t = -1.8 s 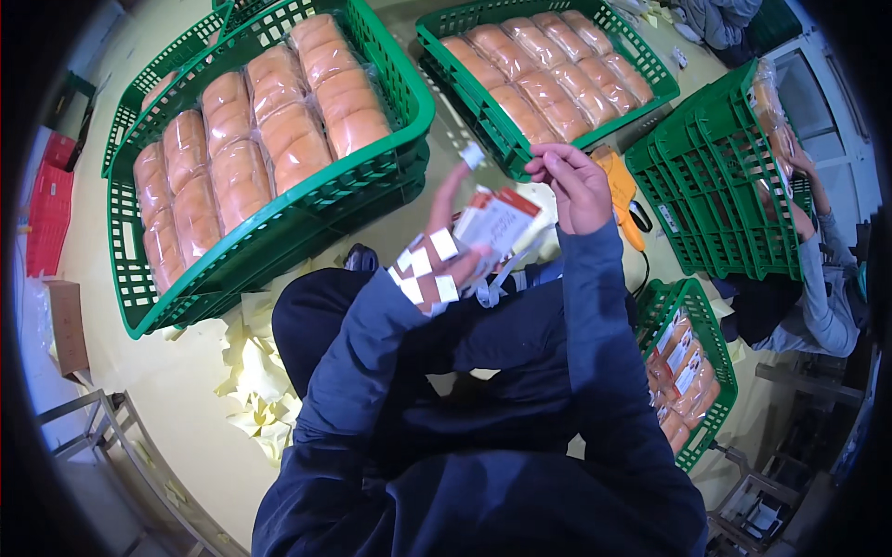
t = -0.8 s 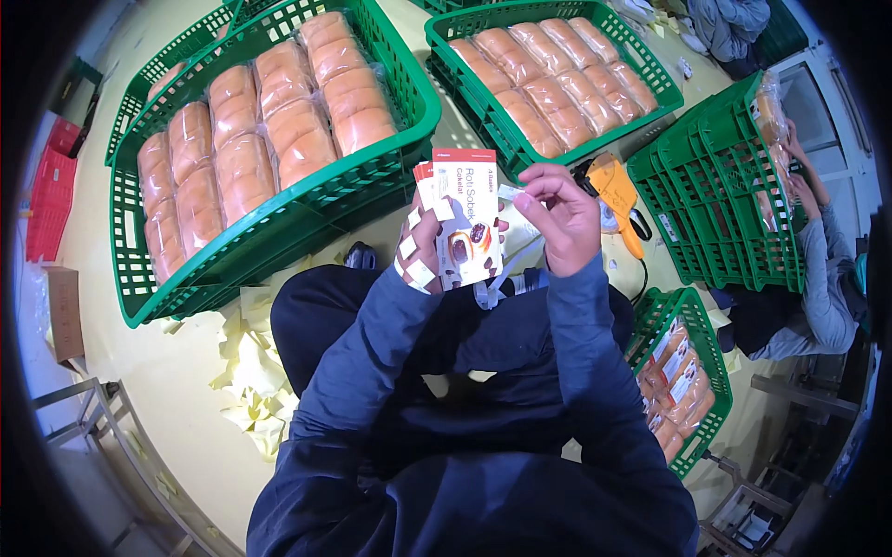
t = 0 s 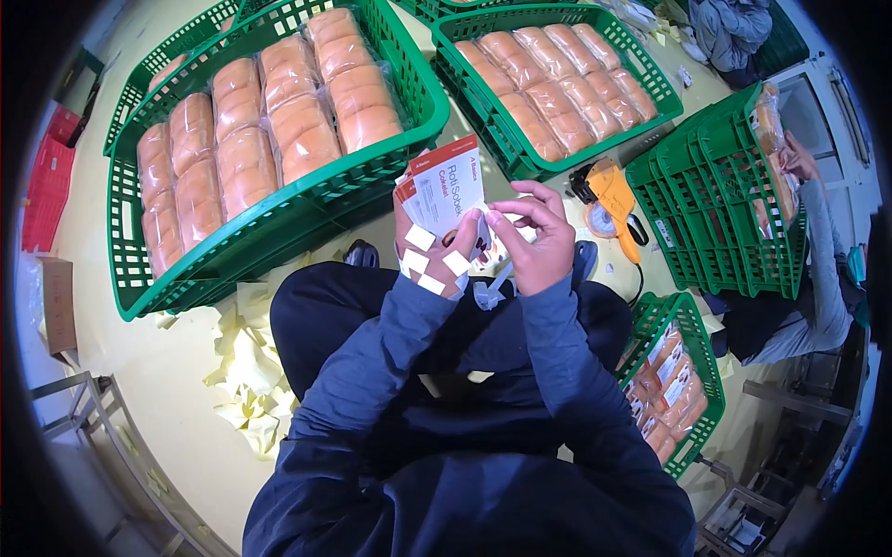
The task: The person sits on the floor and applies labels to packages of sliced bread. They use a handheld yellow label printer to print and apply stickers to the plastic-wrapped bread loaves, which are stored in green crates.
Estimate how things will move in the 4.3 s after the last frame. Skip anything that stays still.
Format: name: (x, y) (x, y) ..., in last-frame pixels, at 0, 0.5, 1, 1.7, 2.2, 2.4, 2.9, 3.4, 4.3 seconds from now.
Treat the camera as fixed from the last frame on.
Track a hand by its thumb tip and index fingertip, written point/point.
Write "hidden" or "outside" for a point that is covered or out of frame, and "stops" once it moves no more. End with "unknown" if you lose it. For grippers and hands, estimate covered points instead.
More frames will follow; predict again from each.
stack of red and white bread label cards: (449, 199) (464, 201) (469, 205) (458, 199) (477, 194) (455, 188) (470, 207) (469, 210) (478, 221)
single bread label card: hidden hidden hidden hidden hidden hidden (484, 183) (483, 186) (500, 200)
left hand: (470, 216)/(438, 179) (476, 231)/(446, 163) (470, 233)/(446, 170) (473, 232)/(452, 180) (469, 228)/(452, 179) (470, 233)/(458, 188) (487, 244)/(473, 184) (488, 246)/(476, 185) (497, 250)/(488, 202)
right hand: (495, 218)/(499, 207) (500, 220)/(503, 219) (504, 228)/(504, 225) (509, 205)/(503, 210) (549, 204)/(541, 199) (566, 202)/(560, 192) (493, 208)/(491, 206) (491, 206)/(490, 204) (504, 203)/(517, 191)

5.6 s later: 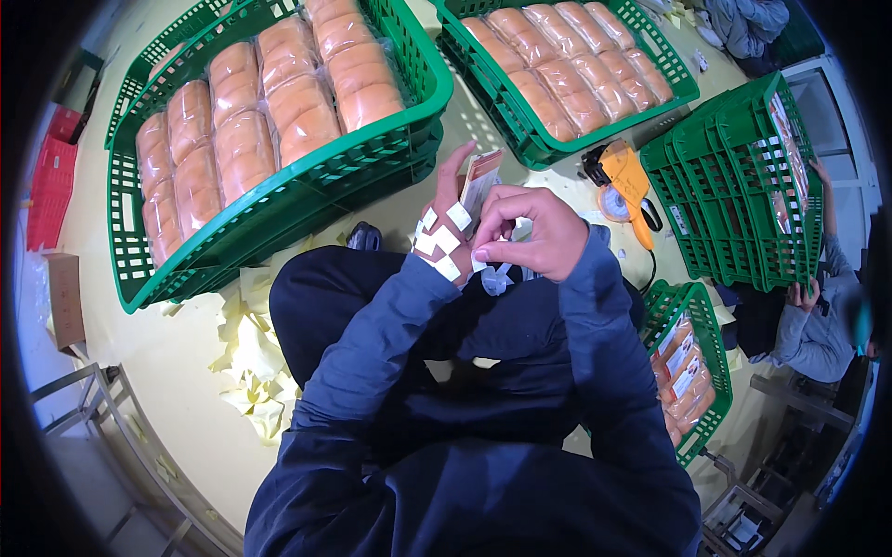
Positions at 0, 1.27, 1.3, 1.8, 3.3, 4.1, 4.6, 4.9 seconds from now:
stack of red and white bread label cards: (479, 188) (480, 210) (479, 210) (421, 180) (477, 219) (450, 190) (453, 188) (487, 203)
single bread label card: hidden (487, 213) (486, 213) (534, 181) hidden hidden hidden hidden
left hand: (502, 221)/(467, 146) (483, 199)/(485, 175) (485, 201)/(483, 173) (431, 172)/(439, 148) (455, 161)/(485, 158) (477, 194)/(454, 154) (455, 203)/(436, 145) (489, 231)/(500, 172)
right hand: (485, 256)/(483, 246) (495, 188)/(512, 161) (496, 188)/(510, 166) (543, 161)/(547, 144) (471, 208)/(478, 185) (505, 186)/(512, 179) (539, 159)/(547, 143) (480, 218)/(468, 197)

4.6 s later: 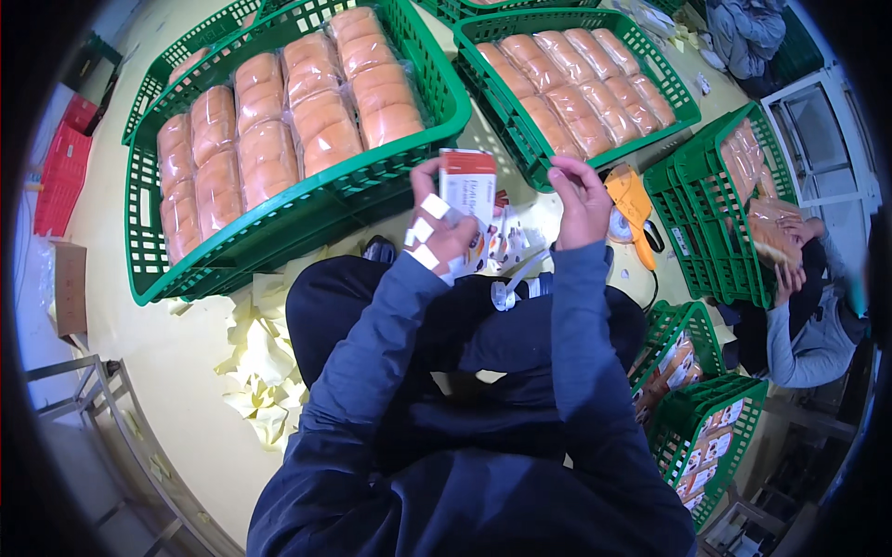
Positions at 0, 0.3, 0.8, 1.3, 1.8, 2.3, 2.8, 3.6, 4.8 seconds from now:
stack of red and white bread label cards: (467, 206) (498, 221) (477, 214) (488, 233) (491, 240) (495, 224) (476, 214) (466, 190) (494, 226)
single bread label card: hidden hidden hidden hidden hidden (500, 224) (533, 206) hidden hidden
left hand: (468, 220)/(452, 164) (499, 248)/(511, 191) (498, 260)/(512, 193) (471, 183)/(503, 184) (462, 178)/(514, 185) (487, 194)/(497, 176) (492, 201)/(487, 175) (466, 190)/(454, 160) (494, 230)/(494, 188)
right hand: (547, 180)/(555, 165) (492, 234)/(481, 213) (504, 245)/(506, 233) (509, 235)/(514, 229) (492, 235)/(498, 227) (493, 212)/(531, 169) (536, 191)/(535, 176) (522, 186)/(521, 175) (508, 208)/(512, 200)

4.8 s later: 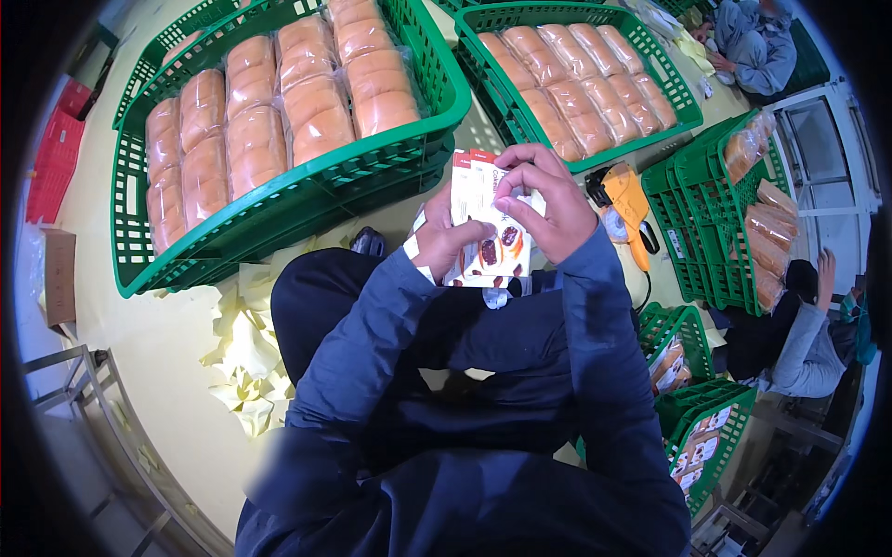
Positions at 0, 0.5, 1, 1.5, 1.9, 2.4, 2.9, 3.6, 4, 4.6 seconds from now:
stack of red and white bread label cards: (488, 223) (487, 222) (452, 191) (475, 185) (467, 202) (483, 225) (485, 230) (457, 189) stops
single bread label card: (496, 223) (494, 224) (535, 186) hidden hidden hidden hidden hidden hidden hidden
left hand: (488, 227)/(489, 183) (486, 235)/(490, 188) (471, 204)/(458, 158) (480, 218)/(482, 185) (484, 248)/(498, 223) (457, 168)/(506, 193) (458, 172)/(504, 196) (475, 197)/(463, 174) (459, 201)/(450, 155) (463, 197)/(451, 165)
right hand: (504, 205)/(508, 197) (497, 206)/(504, 178) (528, 190)/(535, 172) (476, 226)/(468, 213) (477, 252)/(473, 238) (512, 225)/(515, 214) (489, 224)/(499, 209) (508, 202)/(511, 192) (521, 203)/(529, 188) (440, 291)/(436, 287)

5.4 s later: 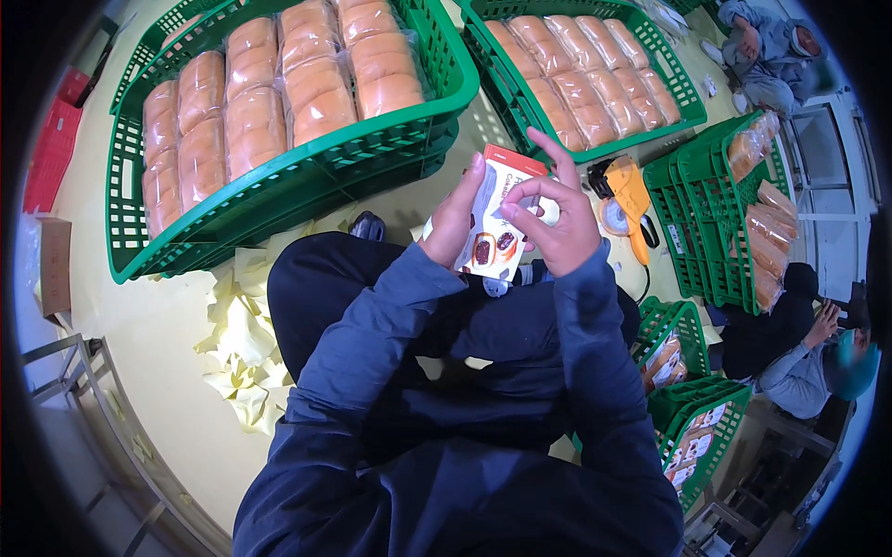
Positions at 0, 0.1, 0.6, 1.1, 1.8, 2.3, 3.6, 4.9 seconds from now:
stack of red and white bread label cards: (499, 213) (502, 215) (501, 207) (461, 174) (472, 184) (495, 215) (421, 151) (402, 154)
single bread label card: hidden hidden (504, 211) (524, 181) hidden hidden hidden hidden
single bread label card: hidden hidden hidden hidden hidden (497, 215) (535, 177) hidden
left hand: (475, 157)/(523, 171) (475, 158)/(524, 173) (495, 174)/(510, 172) (475, 179)/(464, 148) (497, 229)/(504, 201) (480, 157)/(519, 179) (448, 144)/(436, 131) (422, 138)/(412, 123)
right hand: (509, 211)/(512, 202) (504, 213)/(507, 205) (507, 193)/(540, 153) (539, 183)/(540, 173) (473, 246)/(464, 233) (521, 208)/(528, 201) (543, 178)/(548, 168) (466, 216)/(500, 202)

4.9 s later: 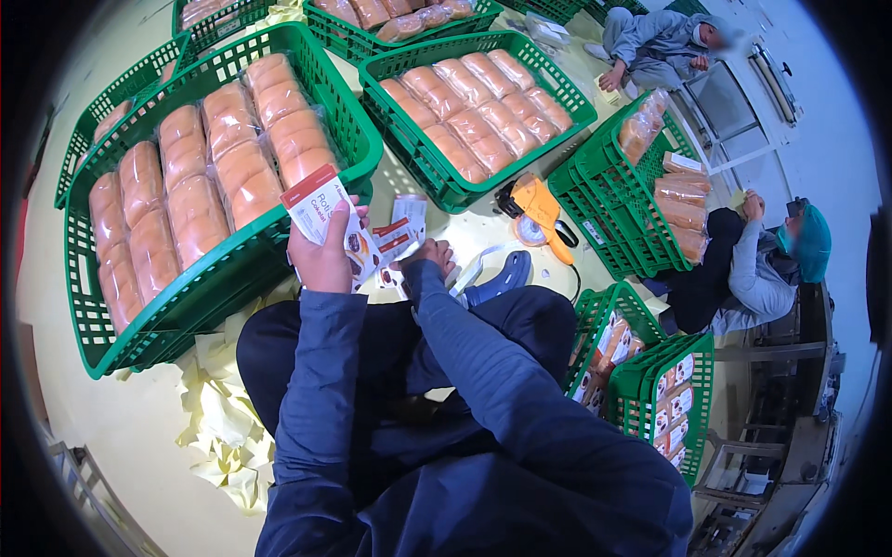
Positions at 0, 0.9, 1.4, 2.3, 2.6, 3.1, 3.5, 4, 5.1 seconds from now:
stack of red and white bread label cards: (329, 220) (348, 223) (359, 231) (374, 240) (378, 238) (365, 243) (397, 243) hidden (426, 260)
loose bunch of bread label cards: (401, 240) (618, 145) (674, 131) (629, 93) (629, 103) (564, 92) hidden hidden hidden
left hand: (342, 202)/(332, 191) (356, 208)/(350, 192) (370, 218)/(363, 204) (386, 229)/(380, 216) (389, 232)/(383, 217) (391, 235)/(384, 220) (401, 246)/(399, 221) (443, 281)/(448, 270) (400, 222)/(436, 228)
right hand: (395, 266)/(423, 246) (614, 152)/(643, 150) (693, 140)/(679, 134) (638, 82)/(628, 87) (628, 96)/(617, 99) (578, 105)/(587, 106) (540, 116)/(539, 110) (432, 277)/(421, 271) (438, 253)/(442, 248)

